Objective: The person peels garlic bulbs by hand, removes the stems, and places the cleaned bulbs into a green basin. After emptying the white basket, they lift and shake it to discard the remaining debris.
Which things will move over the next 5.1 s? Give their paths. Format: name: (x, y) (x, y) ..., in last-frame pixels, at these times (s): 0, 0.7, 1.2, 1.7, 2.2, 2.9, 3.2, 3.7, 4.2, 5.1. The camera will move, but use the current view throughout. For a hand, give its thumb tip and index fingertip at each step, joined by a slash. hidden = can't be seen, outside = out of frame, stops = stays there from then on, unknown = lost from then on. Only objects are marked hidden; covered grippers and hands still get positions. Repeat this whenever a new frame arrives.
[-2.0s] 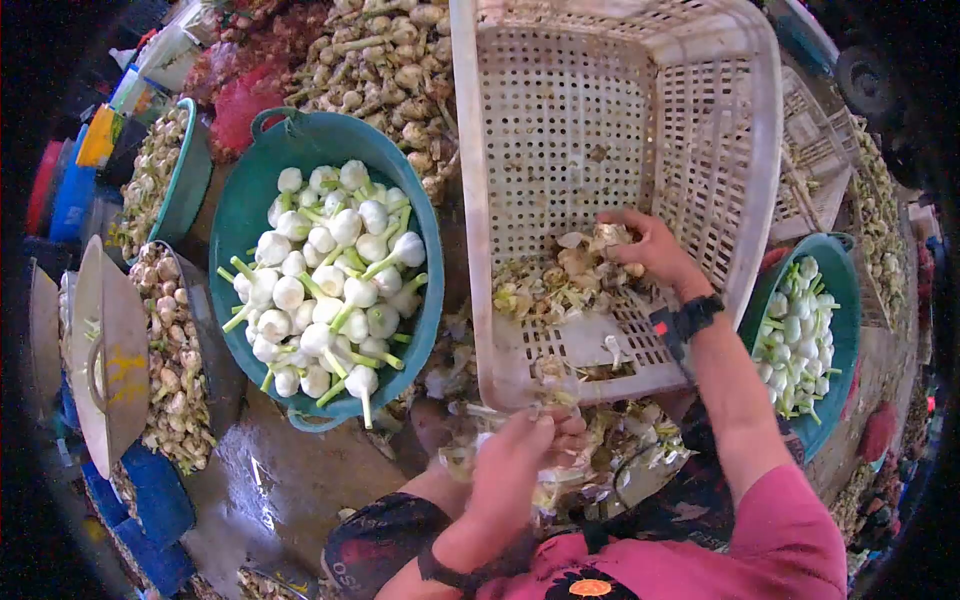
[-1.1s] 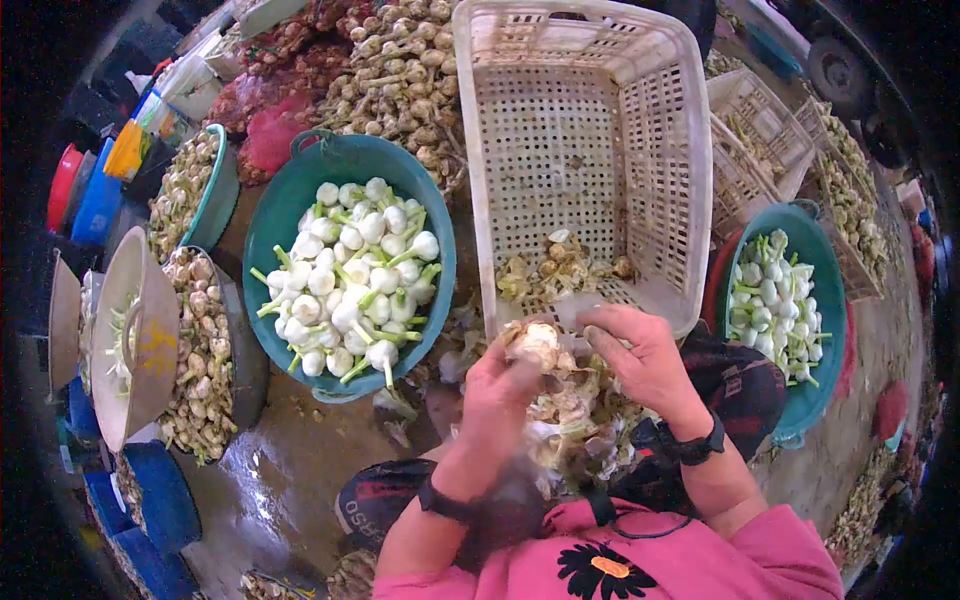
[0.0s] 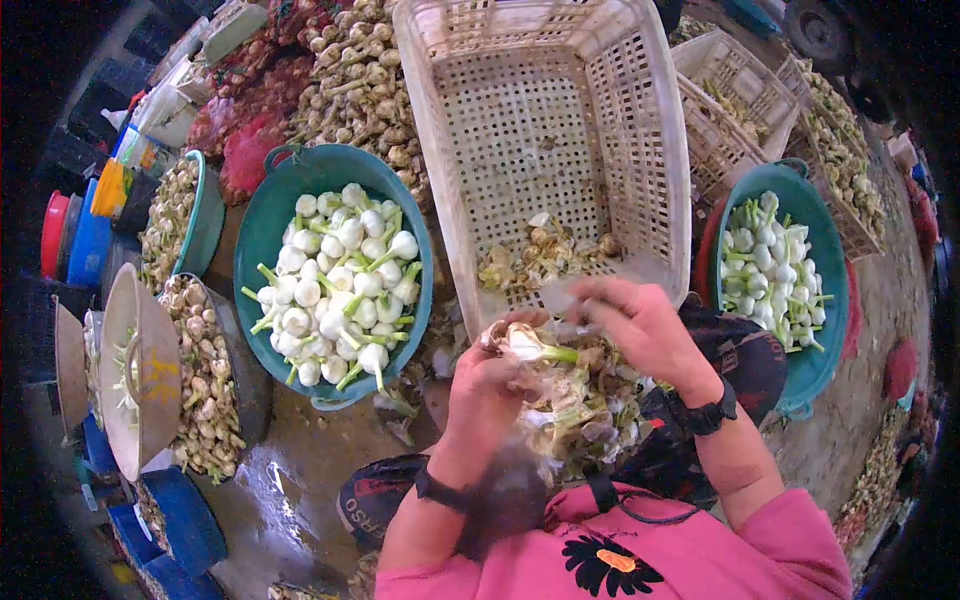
garlic bulb with green stem: (521, 342) (522, 352) (568, 325) (551, 349) (557, 323) (509, 370) (509, 370) (519, 360) (515, 372) (507, 397)
garlic bulb with thin stem: (609, 243) (609, 243) (609, 243) (609, 243) (609, 243) (590, 246) (582, 248) (532, 261) (513, 327) (541, 353)
left hand: (509, 359)/(529, 313) (508, 363)/(538, 325) (525, 375)/(501, 329) (552, 364)/(548, 346) (573, 356)/(542, 295) (499, 323)/(516, 321) (516, 332)/(515, 326) (519, 317)/(488, 283) (526, 343)/(508, 307) (525, 368)/(517, 326)
right hand: (590, 307)/(583, 302) (556, 361)/(560, 350) (599, 322)/(595, 308) (574, 365)/(565, 367) (580, 346)/(560, 343) (573, 254)/(586, 259) (593, 252)/(588, 248) (531, 240)/(518, 232) (550, 333)/(549, 318) (599, 314)/(586, 289)

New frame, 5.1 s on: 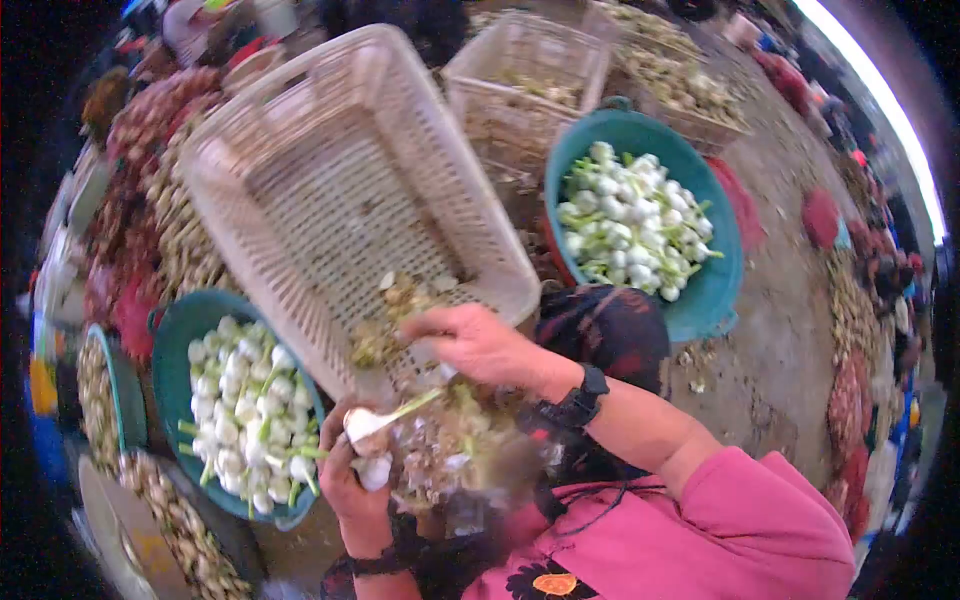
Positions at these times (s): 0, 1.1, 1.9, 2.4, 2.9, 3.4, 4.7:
garlic bulb with green stem: (372, 469) hidden (409, 460) (370, 457) (334, 453) (340, 449) hidden
garlic bulb with thin stem: (365, 429) (409, 413) (409, 415) (399, 405) (324, 409) (323, 410) hidden
left hand: (375, 440)/(354, 408) (417, 420)/(396, 395) (388, 412)/(392, 387) (385, 415)/(381, 410) (286, 419)/(308, 399) (288, 421)/(312, 399) (164, 492)/(165, 469)
right hand: (427, 362)/(410, 343) (428, 403)/(430, 393) (417, 397)/(424, 424) (410, 416)/(423, 419) (439, 426)/(457, 421) (437, 427)/(419, 419) (408, 364)/(421, 362)

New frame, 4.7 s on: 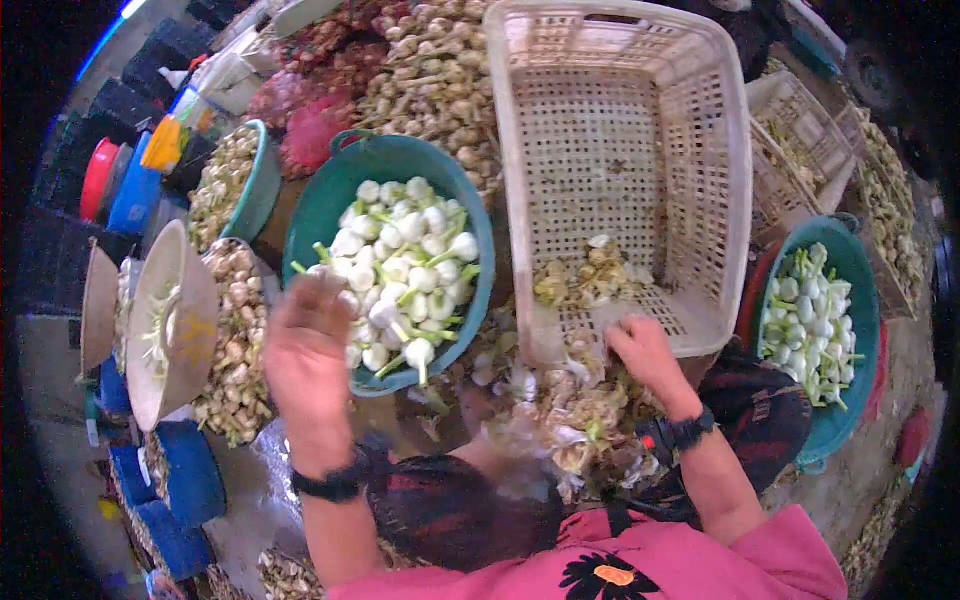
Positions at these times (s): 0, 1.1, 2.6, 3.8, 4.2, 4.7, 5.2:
small garlic bulb: hidden (565, 309) (575, 338) (580, 353) (580, 349) (583, 357) (592, 357)
left hand: (290, 310)/(305, 287) (570, 324)/(550, 293) (569, 344)/(559, 315) (562, 354)/(573, 318) (581, 365)/(580, 314) (584, 372)/(596, 327) (595, 378)/(599, 313)
right hand: (613, 333)/(618, 337) (573, 332)/(577, 279) (628, 345)/(624, 331) (655, 339)/(655, 337) (620, 369)/(605, 345) (617, 382)/(615, 366) (614, 350)/(605, 352)

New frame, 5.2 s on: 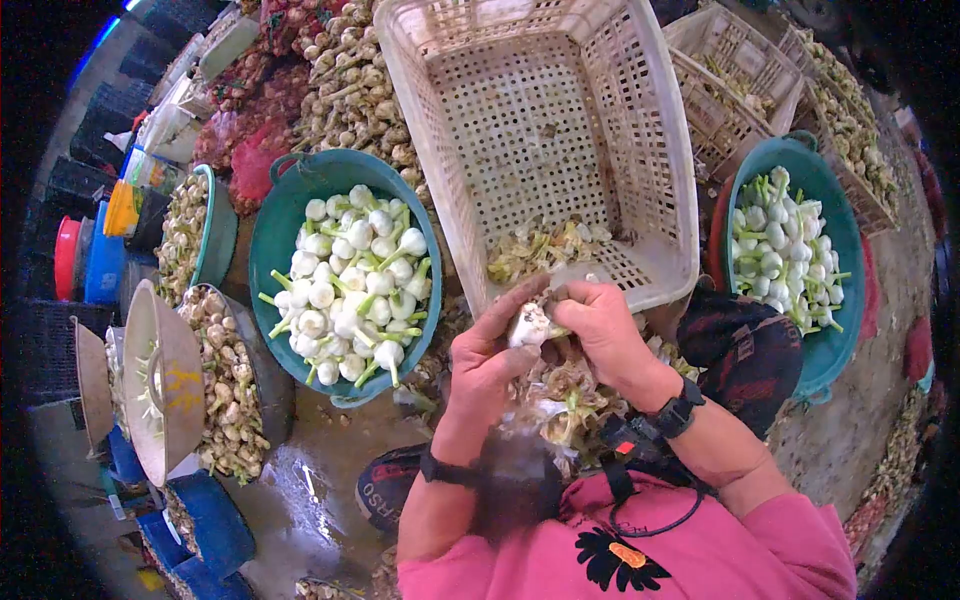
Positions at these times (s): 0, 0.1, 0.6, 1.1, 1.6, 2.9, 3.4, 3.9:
small garlic bulb: (530, 325) (535, 313) (518, 313) (513, 309) (516, 324) (544, 348) (533, 350) hidden
left hand: (532, 347)/(527, 279) (532, 337)/(516, 280) (493, 301)/(503, 285) (494, 309)/(502, 299) (503, 330)/(509, 300) (550, 351)/(554, 331) (521, 343)/(540, 324) unknown
right hand: (552, 314)/(546, 318) (561, 308)/(557, 306) (552, 311)/(549, 296) (555, 286)/(537, 279) (599, 336)/(584, 319) (593, 262)/(590, 256) (537, 243)/(537, 239) unknown

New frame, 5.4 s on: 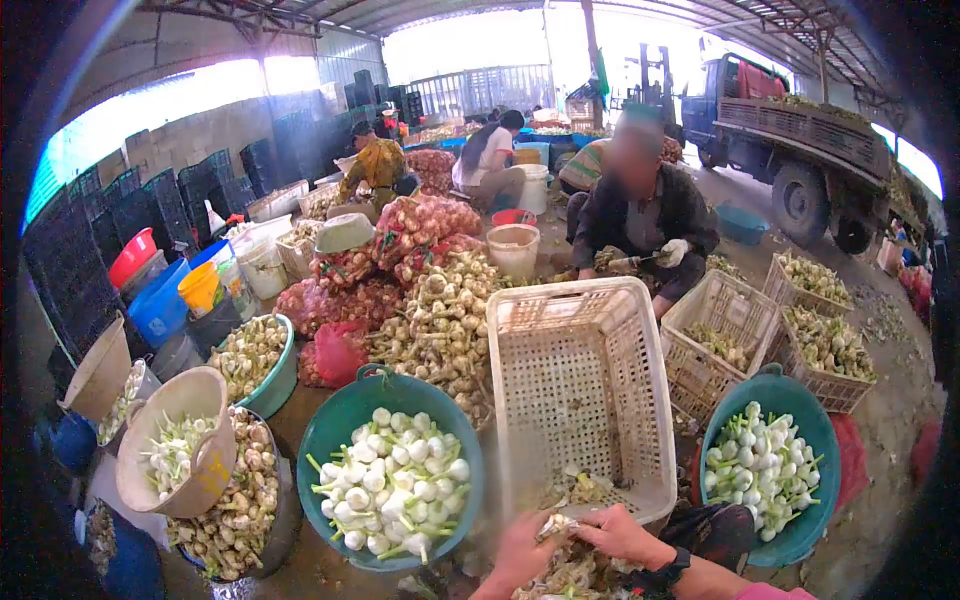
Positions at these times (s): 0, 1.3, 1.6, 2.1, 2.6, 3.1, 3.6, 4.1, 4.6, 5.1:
large garlic bulb with thick stem: (557, 528) (560, 525) (566, 528) (583, 509) (570, 526) (558, 512) (561, 516) (565, 520) (564, 535) (560, 519)
left hand: (560, 535)/(554, 510) (566, 534)/(564, 517) (556, 534)/(561, 510) (560, 530)/(536, 510) (567, 537)/(572, 517) (550, 520)/(556, 510) (550, 521)/(557, 512) (570, 529)/(564, 512) (572, 543)/(566, 523) (559, 529)/(560, 505)
right hand: (572, 530)/(574, 528) (582, 525)/(589, 521) (598, 519)/(601, 511) (602, 512)/(600, 507) (596, 518)/(585, 528) (595, 527)/(595, 514) (588, 513)/(590, 507) (597, 515)/(590, 506) (586, 535)/(589, 529) (595, 519)/(585, 510)

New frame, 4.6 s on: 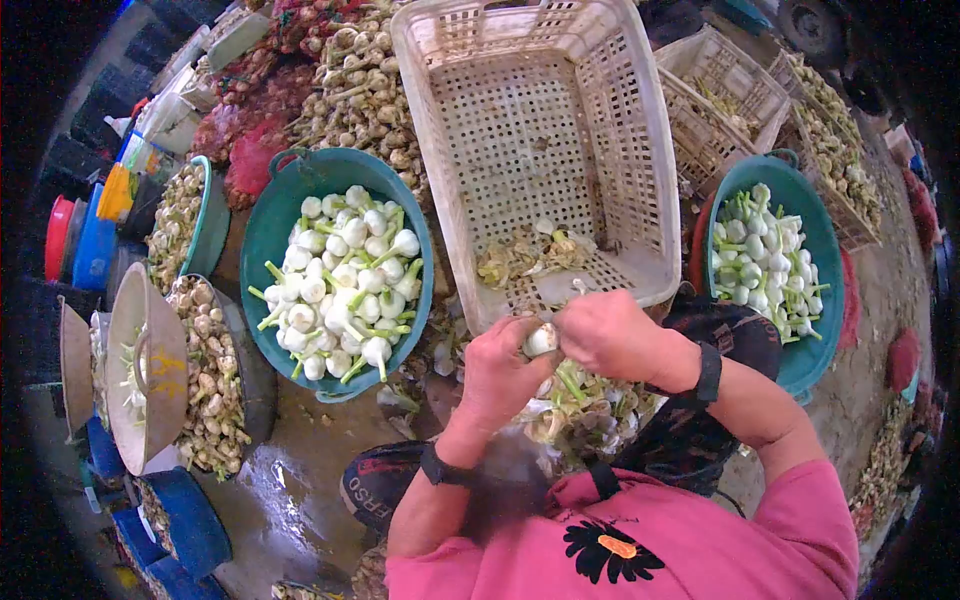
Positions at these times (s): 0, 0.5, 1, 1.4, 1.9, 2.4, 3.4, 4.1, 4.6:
large garlic bulb with thick stem: (540, 339) (530, 319) (532, 318) (525, 317) (512, 315) hidden hidden hidden hidden
yellowish garlic bulb: hidden hidden hidden hidden hidden hidden (540, 242) (504, 229) (485, 298)
left hand: (552, 350)/(541, 319) (529, 341)/(528, 294) (539, 338)/(529, 304) (512, 322)/(523, 301) (488, 307)/(517, 302) (91, 394)/(94, 365) (510, 311)/(517, 304) (494, 297)/(485, 293) (483, 313)/(465, 269)
right hand: (571, 340)/(575, 330) (584, 320)/(568, 302) (563, 329)/(565, 319) (571, 303)/(575, 297) (568, 322)/(553, 300) (552, 350)/(560, 356) (540, 252)/(539, 246) (514, 243)/(501, 220) (507, 332)/(494, 263)

